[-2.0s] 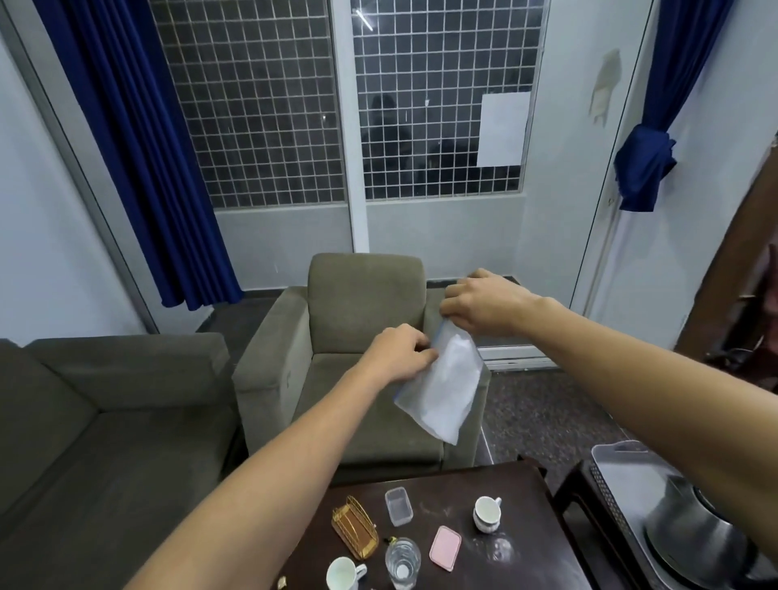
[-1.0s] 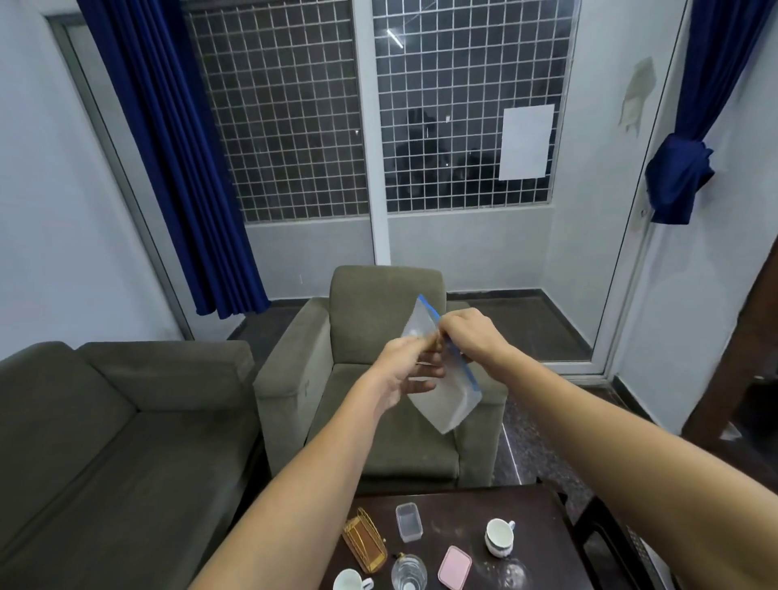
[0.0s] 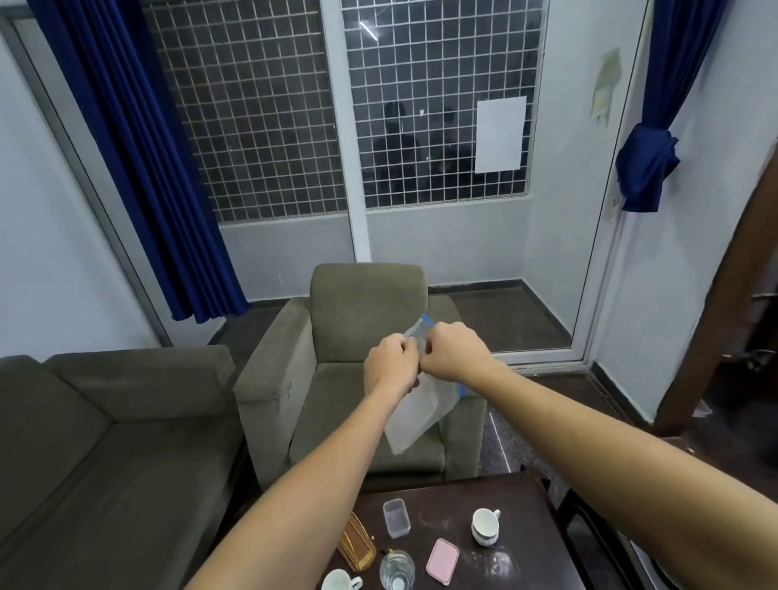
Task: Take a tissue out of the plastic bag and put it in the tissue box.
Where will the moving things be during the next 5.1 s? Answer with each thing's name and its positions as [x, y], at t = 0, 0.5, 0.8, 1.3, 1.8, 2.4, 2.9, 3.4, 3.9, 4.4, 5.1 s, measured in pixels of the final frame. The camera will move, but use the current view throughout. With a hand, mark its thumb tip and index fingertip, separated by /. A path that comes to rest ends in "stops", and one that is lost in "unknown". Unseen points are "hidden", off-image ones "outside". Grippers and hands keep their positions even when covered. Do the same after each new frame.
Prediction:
clear zip bag with blue seal: [421, 399] [411, 392] [403, 393] [427, 405] [449, 474] [487, 561] [522, 588] [500, 558] stops
white tissue: [418, 408] [407, 396] [402, 396] [426, 405] [458, 421] [527, 483] [547, 506] [478, 440] [394, 388] [355, 391] [341, 482]
left hand: [407, 343]/[413, 362] [412, 340]/[419, 355] [399, 342]/[397, 349] [401, 368]/[404, 386] [419, 426]/[416, 437] [463, 512]/[457, 522] [494, 520]/[495, 542] [460, 427]/[458, 422] [368, 387]/[369, 382] [302, 391]/[309, 383] [314, 450]/[316, 441]
right hand: [426, 355]/[440, 361] [423, 365]/[429, 358] [417, 370]/[425, 361] [431, 369]/[431, 376] [468, 399]/[473, 404] [540, 470]/[537, 469] [560, 487]/[553, 487] [498, 422]/[494, 426] [431, 379]/[434, 388] [384, 368]/[361, 364] [358, 475]/[354, 468]

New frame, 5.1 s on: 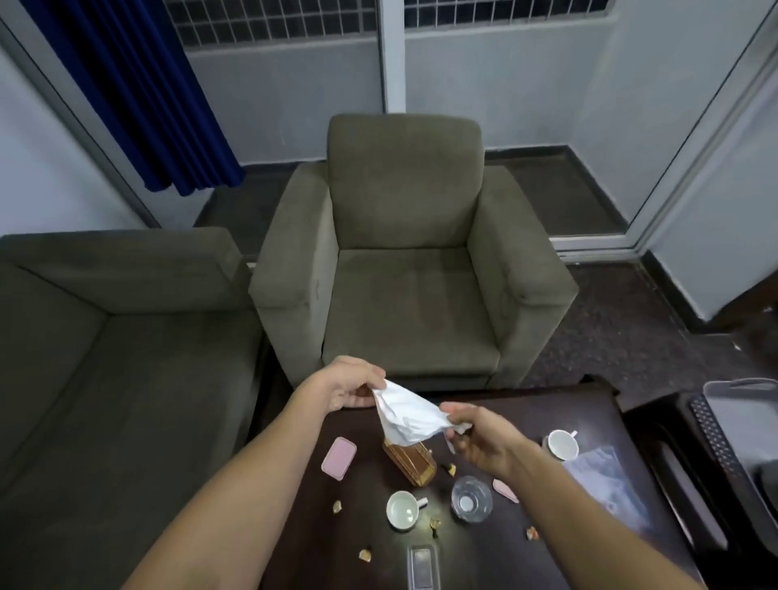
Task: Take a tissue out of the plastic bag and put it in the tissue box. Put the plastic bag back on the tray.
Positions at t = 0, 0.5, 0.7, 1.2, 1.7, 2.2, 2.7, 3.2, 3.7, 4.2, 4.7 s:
clear zip bag with blue seal: [605, 487] [605, 487] [605, 487] [605, 487] [605, 487] [605, 487] [605, 487] [605, 487] [587, 502] [603, 509] [658, 421]
white tissue: [408, 415] [399, 448] [398, 451] [403, 454] [405, 454] [417, 457] [406, 446] stops
left hand: [384, 392]/[385, 379] [384, 419]/[382, 412] [389, 424]/[387, 418] [390, 428]/[390, 426] [398, 421]/[391, 427] [395, 417]/[382, 432] [467, 407]/[468, 408] [528, 441]/[525, 438] [538, 484]/[540, 480] [548, 514]/[552, 512] [593, 388]/[585, 365]
right hand: [448, 425]/[440, 415] [425, 469]/[427, 470] [425, 471]/[423, 470] [430, 469]/[425, 475] [426, 464]/[435, 483] [427, 452]/[425, 460] [505, 434]/[498, 430] [580, 464]/[576, 454] [610, 504]/[631, 493] [632, 499]/[638, 510] [668, 395]/[654, 374]

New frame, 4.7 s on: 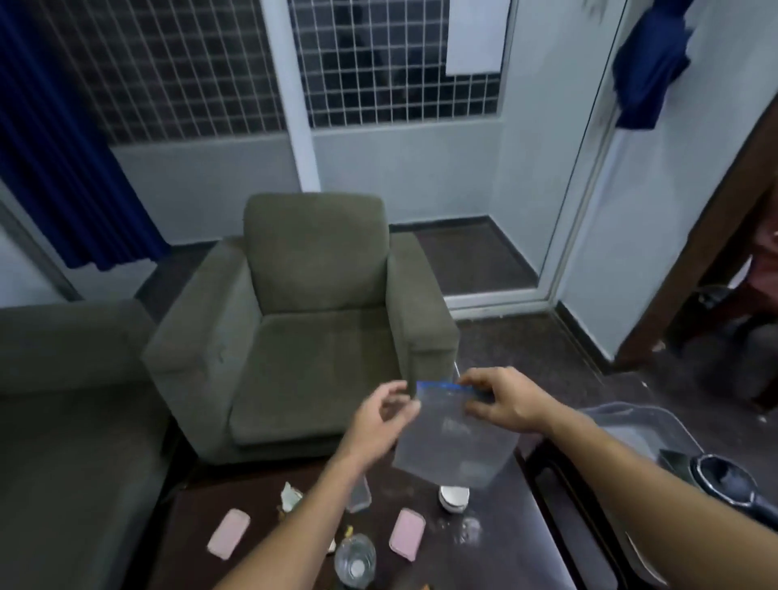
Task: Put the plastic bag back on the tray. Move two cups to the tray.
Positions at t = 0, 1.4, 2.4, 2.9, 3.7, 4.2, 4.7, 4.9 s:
clear zip bag with blue seal: [453, 435] [533, 345] [628, 410] [619, 405] [621, 409] [610, 424] stops
left hand: [414, 415]/[409, 394] [491, 284]/[489, 286] [590, 381]/[597, 387] [584, 379]/[591, 382] [598, 391]/[591, 380] [566, 397]/[547, 384] [424, 426]/[418, 424] [364, 458]/[359, 454]
right hand: [470, 413]/[461, 395] [599, 289]/[592, 294] [661, 379]/[653, 377] [632, 440]/[628, 442] [624, 446]/[619, 442] [620, 435]/[619, 434] [458, 438]/[453, 437] [404, 454]/[395, 455]

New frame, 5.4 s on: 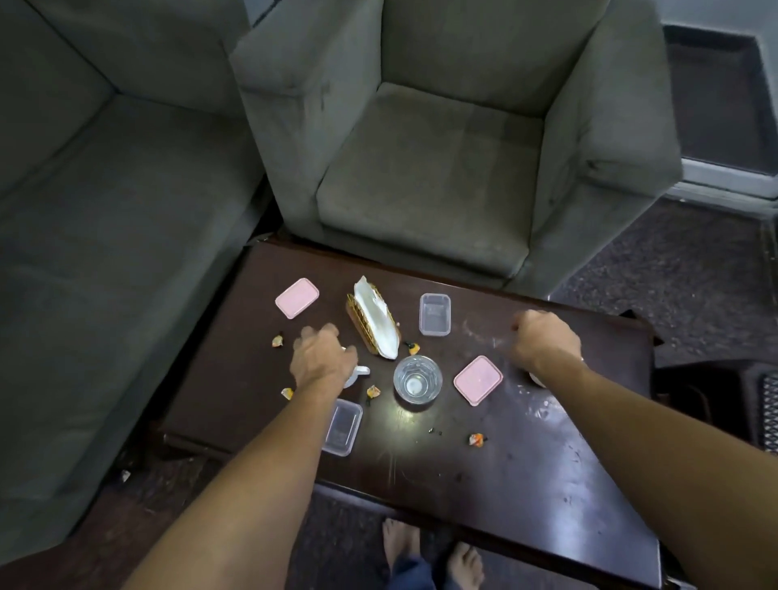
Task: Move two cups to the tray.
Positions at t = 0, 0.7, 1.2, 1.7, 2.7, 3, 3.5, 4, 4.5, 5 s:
white cup: [349, 371] [346, 362] [345, 355] [429, 278] outside outside outside outside outside outside
white patterned cup: [548, 367] [539, 366] [546, 366] [656, 328] outside outside outside outside stops
left hand: [351, 347]/[335, 334] [361, 372]/[335, 340] [365, 368]/[340, 338] [441, 303]/[417, 272] outside outside outside outside outside outside
right hand: [517, 342]/[517, 330] [547, 372]/[543, 354] [558, 378]/[553, 353] [645, 334]/[668, 313] outside outside outside outside outside outside

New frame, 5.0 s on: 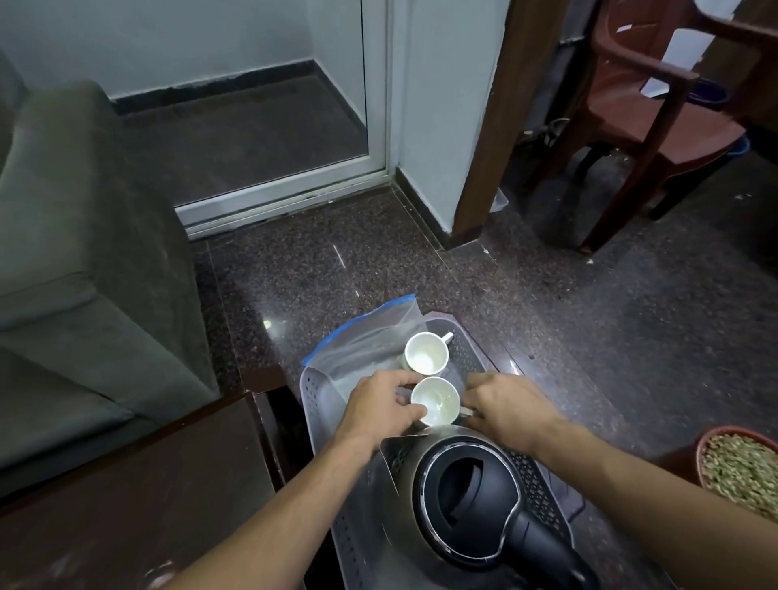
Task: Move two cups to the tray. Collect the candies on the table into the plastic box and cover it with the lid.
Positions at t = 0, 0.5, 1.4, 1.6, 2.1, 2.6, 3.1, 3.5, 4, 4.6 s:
left hand: [423, 414]/[429, 382] [415, 394]/[405, 376] outside outside outside outside outside outside outside outside
right hand: [460, 414]/[470, 408] [481, 383]/[472, 380] outside outside outside outside outside outside outside outside

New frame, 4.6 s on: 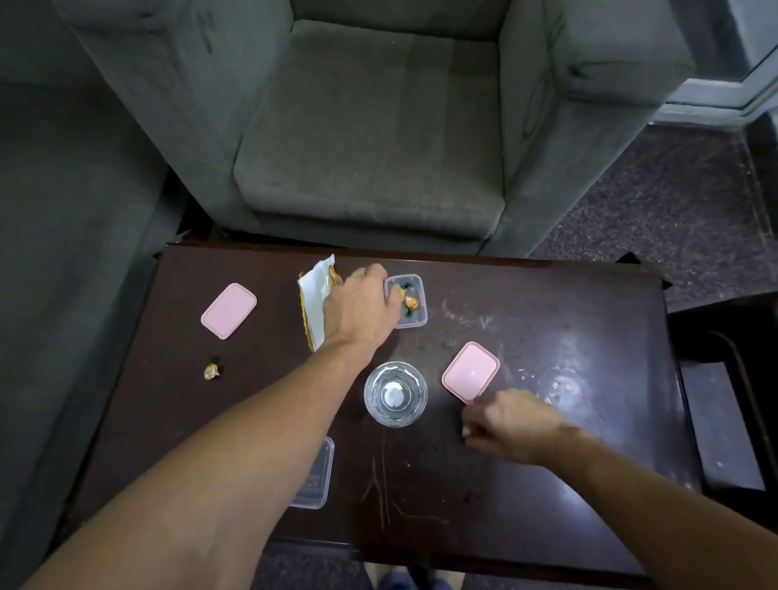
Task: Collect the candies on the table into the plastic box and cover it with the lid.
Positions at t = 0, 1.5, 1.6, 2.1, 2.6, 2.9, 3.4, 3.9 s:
pink plastic lid: [470, 371] [444, 286] [436, 292] [429, 313] stops
left hand: [394, 281]/[383, 280] [401, 290]/[400, 298] [399, 283]/[399, 301] [413, 304]/[409, 297] [417, 307]/[410, 305] [417, 314]/[409, 307] [402, 299]/[397, 290] [188, 341]/[202, 341]
right hand: [468, 435]/[473, 423] [430, 314]/[461, 283] [427, 322]/[453, 291] [436, 343]/[436, 290] [432, 343]/[427, 289] [436, 343]/[439, 277] [415, 328]/[426, 283] [233, 370]/[240, 365]

